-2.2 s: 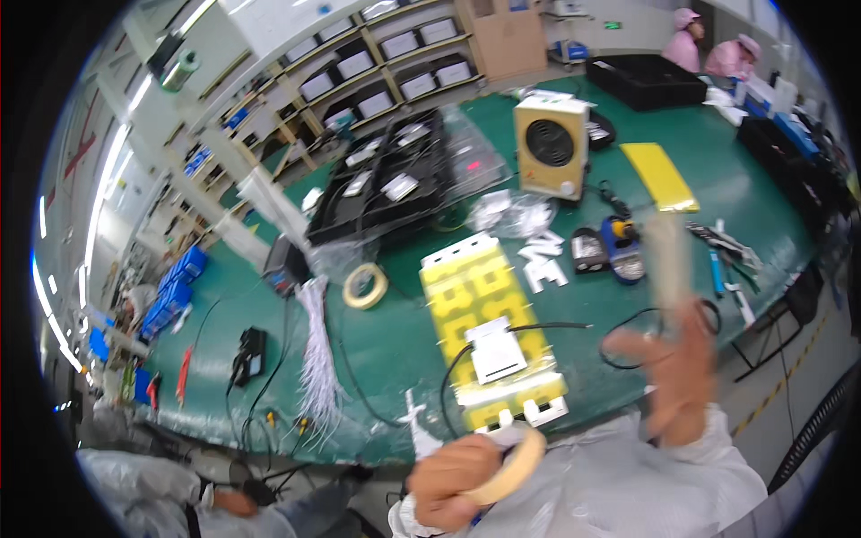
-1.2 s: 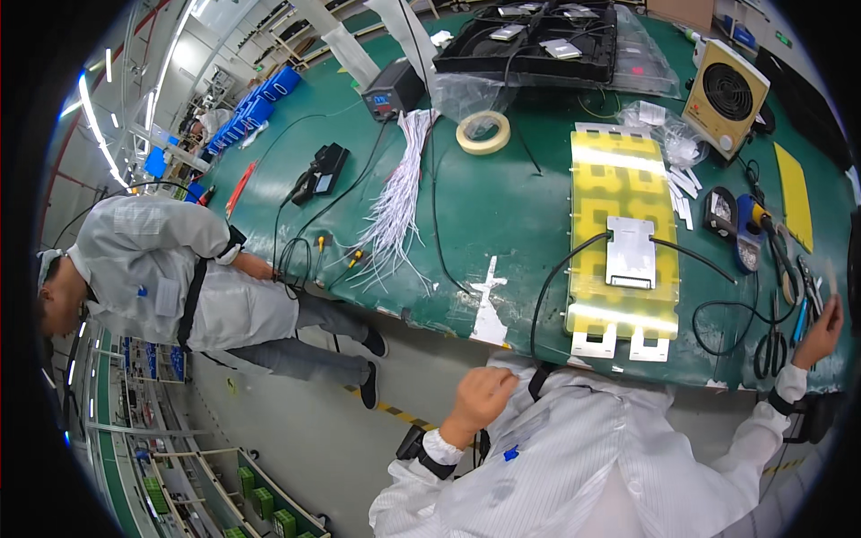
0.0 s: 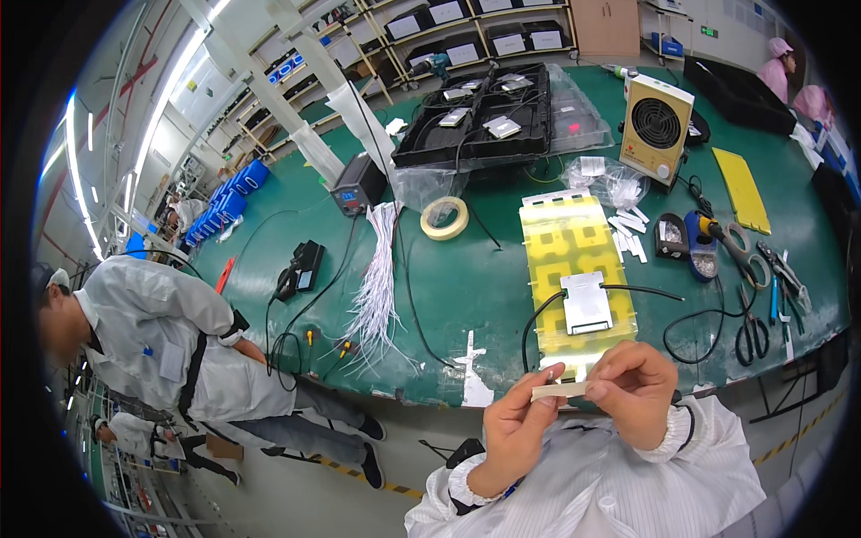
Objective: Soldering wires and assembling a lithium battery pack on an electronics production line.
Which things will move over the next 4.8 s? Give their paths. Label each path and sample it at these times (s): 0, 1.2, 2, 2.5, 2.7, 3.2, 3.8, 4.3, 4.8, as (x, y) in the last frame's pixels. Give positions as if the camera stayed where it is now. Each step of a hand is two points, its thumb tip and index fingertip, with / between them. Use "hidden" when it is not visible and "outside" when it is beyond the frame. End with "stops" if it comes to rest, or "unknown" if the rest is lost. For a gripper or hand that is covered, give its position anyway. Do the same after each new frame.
strip of masking tape: (560, 390) (590, 392) (569, 405) (565, 404) (564, 405) (570, 418) (591, 390) (589, 399) (572, 405)
long black battery lead: (525, 336) (515, 341) (518, 338) (514, 342) (518, 341) (511, 342) (495, 344) (492, 348) (504, 346)
left hand: (545, 394)/(551, 366) (553, 405)/(555, 396) (550, 411)/(547, 404) (553, 414)/(545, 405) (547, 408)/(542, 402) (563, 423)/(556, 413) (575, 419)/(583, 415) (561, 410)/(577, 402) (554, 399)/(551, 397)
right hand: (587, 393)/(604, 376) (619, 390)/(637, 340) (561, 421)/(568, 407) (564, 416)/(569, 399) (563, 416)/(566, 397) (578, 401)/(569, 395) (597, 393)/(584, 402) (596, 419)/(588, 403) (589, 424)/(580, 412)

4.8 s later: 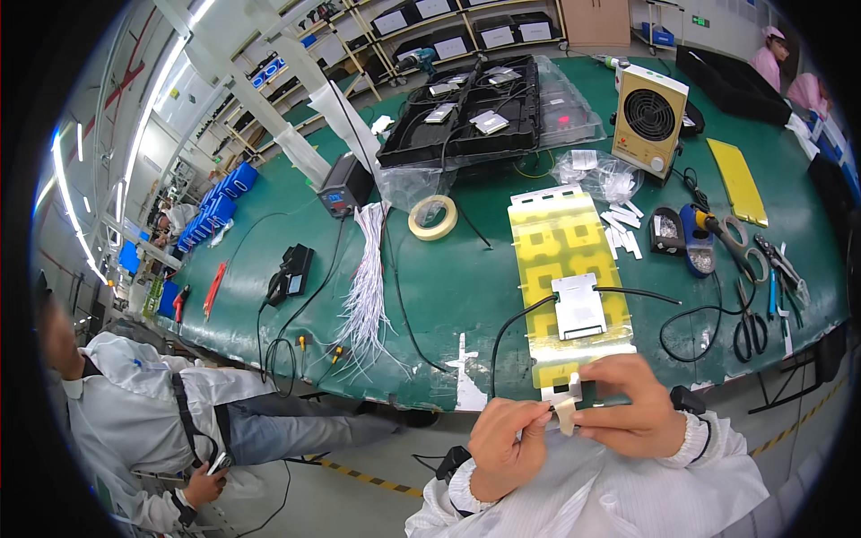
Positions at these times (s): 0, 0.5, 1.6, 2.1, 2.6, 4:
strip of masking tape: (565, 413) (567, 417) (579, 414) (590, 407) (585, 425) (578, 427)
left hand: (547, 406)/(543, 405) (543, 409)/(547, 411) (573, 440)/(572, 430) (575, 430)/(577, 420) (566, 422)/(563, 415) (574, 427)/(566, 422)
right hand: (584, 430)/(574, 420) (571, 435)/(574, 396) (590, 419)/(578, 420) (600, 415)/(592, 408) (592, 435)/(583, 429) (588, 448)/(581, 431)

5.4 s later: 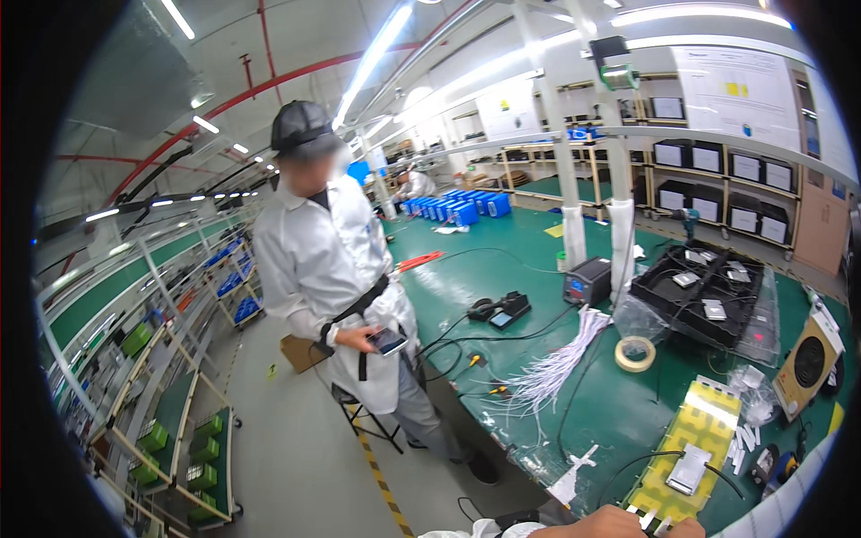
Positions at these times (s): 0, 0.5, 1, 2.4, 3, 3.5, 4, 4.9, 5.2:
long black battery lead: (612, 477) (626, 479) (627, 480) (667, 459) (642, 469) (632, 477) stops
solder wire in black sleeve: (581, 381) (581, 381) (581, 381) (581, 381) (581, 381) (581, 381) (578, 386) (586, 370) (591, 357)
left hand: outside outside outside outside outside (579, 455)/(583, 448) (607, 463)/(602, 469) (552, 449)/(554, 459) (561, 436)/(565, 431)
right hand: outside outside outside outside outside/(722, 533) outside outside outside outside

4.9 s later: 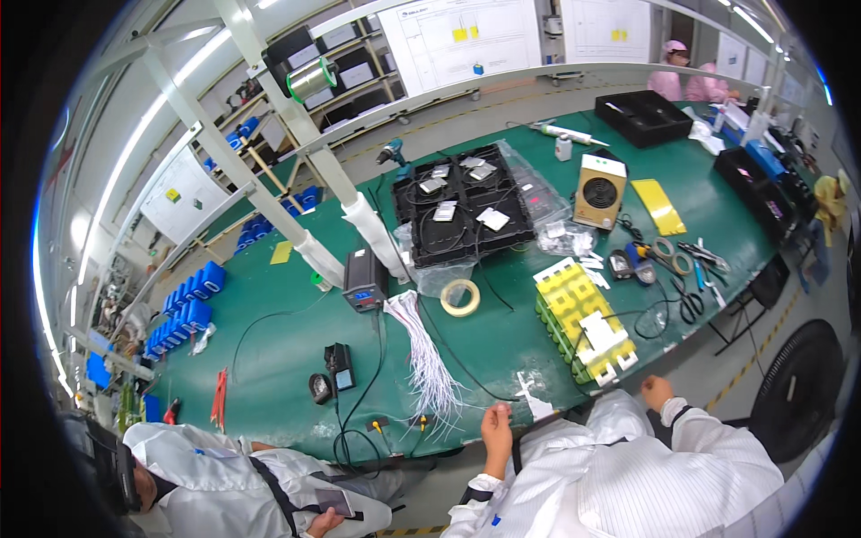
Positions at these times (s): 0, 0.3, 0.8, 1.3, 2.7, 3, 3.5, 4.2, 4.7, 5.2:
solder wire in black sleeve: (444, 343) (438, 334) (433, 320) (460, 284) (467, 368) (527, 373) (512, 385) (494, 356) (509, 361) (511, 352)
soldering iron: (659, 261) (659, 261) (659, 261) (659, 261) (659, 261) (659, 261) (659, 261) (657, 277) (682, 341) (663, 384)
left hand: (500, 405)/(506, 405) (497, 396)/(488, 389) (499, 350)/(485, 346) (519, 303)/(509, 307) (536, 404)/(538, 404) (623, 417)/(627, 412) (620, 406)/(622, 404) (599, 394)/(595, 391) (602, 391)/(605, 388) (602, 390)/(604, 387)
right hand: (643, 388)/(644, 386) (635, 425)/(636, 423) (628, 365)/(625, 368) (614, 364)/(610, 367) (626, 345)/(626, 344) (649, 394)/(648, 387) (664, 333)/(659, 334) (652, 271)/(652, 265) (680, 350)/(683, 332) (662, 389)/(661, 381)

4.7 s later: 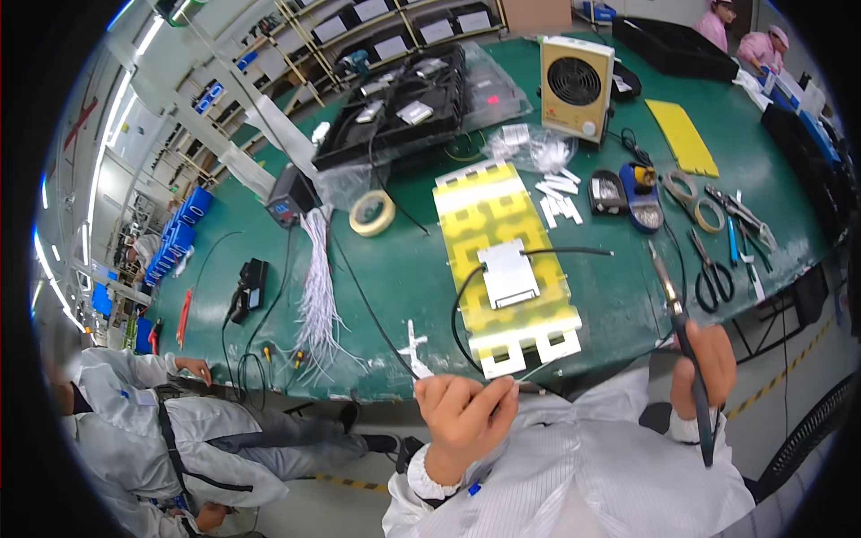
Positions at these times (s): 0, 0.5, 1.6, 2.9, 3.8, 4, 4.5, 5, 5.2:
solder wire in black sleeve: (361, 296) (362, 282) (365, 294) (366, 273) (358, 293) (364, 294) (368, 291) (347, 313) (339, 314)
soldering iron: (683, 336) (621, 413) (626, 412) (617, 410) (615, 411) (614, 412) (617, 413) (582, 422) (574, 423)
left hand: (506, 388)/(506, 385) (498, 386)/(498, 383) (520, 381)/(520, 380) (520, 382)/(521, 377) (482, 389)/(481, 381) (493, 389)/(491, 384) (497, 390)/(498, 383) (462, 398)/(459, 395) (466, 398)/(462, 394)
right hand: (673, 355)/(687, 319) (616, 422)/(617, 407) (627, 415)/(622, 400) (614, 419)/(613, 406) (613, 419)/(613, 407) (613, 421)/(611, 410) (615, 420)/(615, 410) (576, 434)/(578, 420) (566, 433)/(564, 420)

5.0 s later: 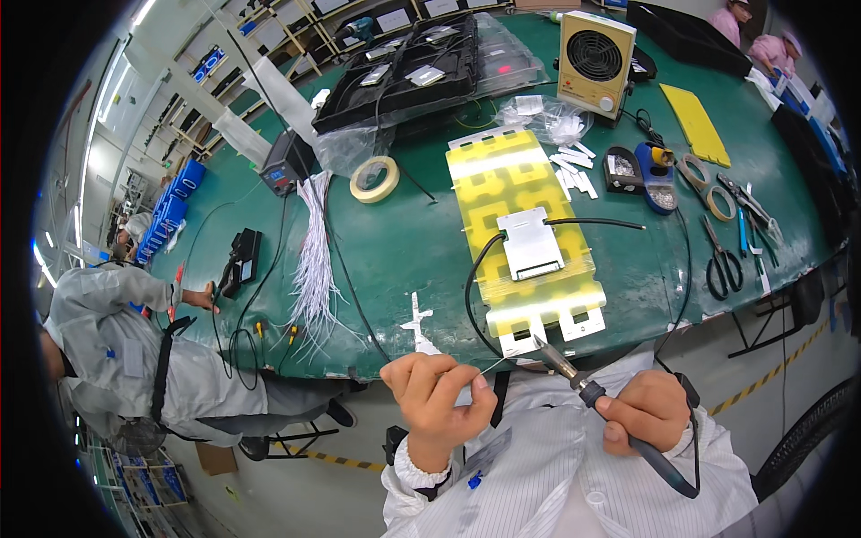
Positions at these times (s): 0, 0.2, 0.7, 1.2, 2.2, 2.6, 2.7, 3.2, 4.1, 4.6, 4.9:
solder wire in black sleeve: (350, 282) (340, 284) (380, 263) (371, 262) (354, 260) (355, 259) (355, 258) (359, 258) (341, 281) (338, 260) (333, 262)
soldering iron: (605, 406) (596, 407) (575, 413) (575, 409) (591, 404) (592, 404) (592, 403) (593, 404) (602, 402) (686, 260) (661, 220)
left hand: (475, 378)/(473, 375) (479, 379)/(477, 374) (471, 371)/(467, 365) (488, 343)/(484, 333) (494, 369)/(495, 364) (493, 366)/(494, 361) (491, 367)/(491, 361) (493, 366)/(494, 361) (479, 359)/(482, 351) (465, 360)/(471, 345) (479, 353)/(479, 350)
right hand: (599, 419)/(602, 404) (587, 417)/(587, 404) (569, 416)/(570, 400) (560, 415)/(564, 400) (587, 414)/(587, 402) (587, 415)/(587, 403) (586, 414)/(587, 403) (588, 417)/(589, 404) (602, 413)/(604, 399) (690, 259)/(689, 246) (652, 210)/(655, 197)

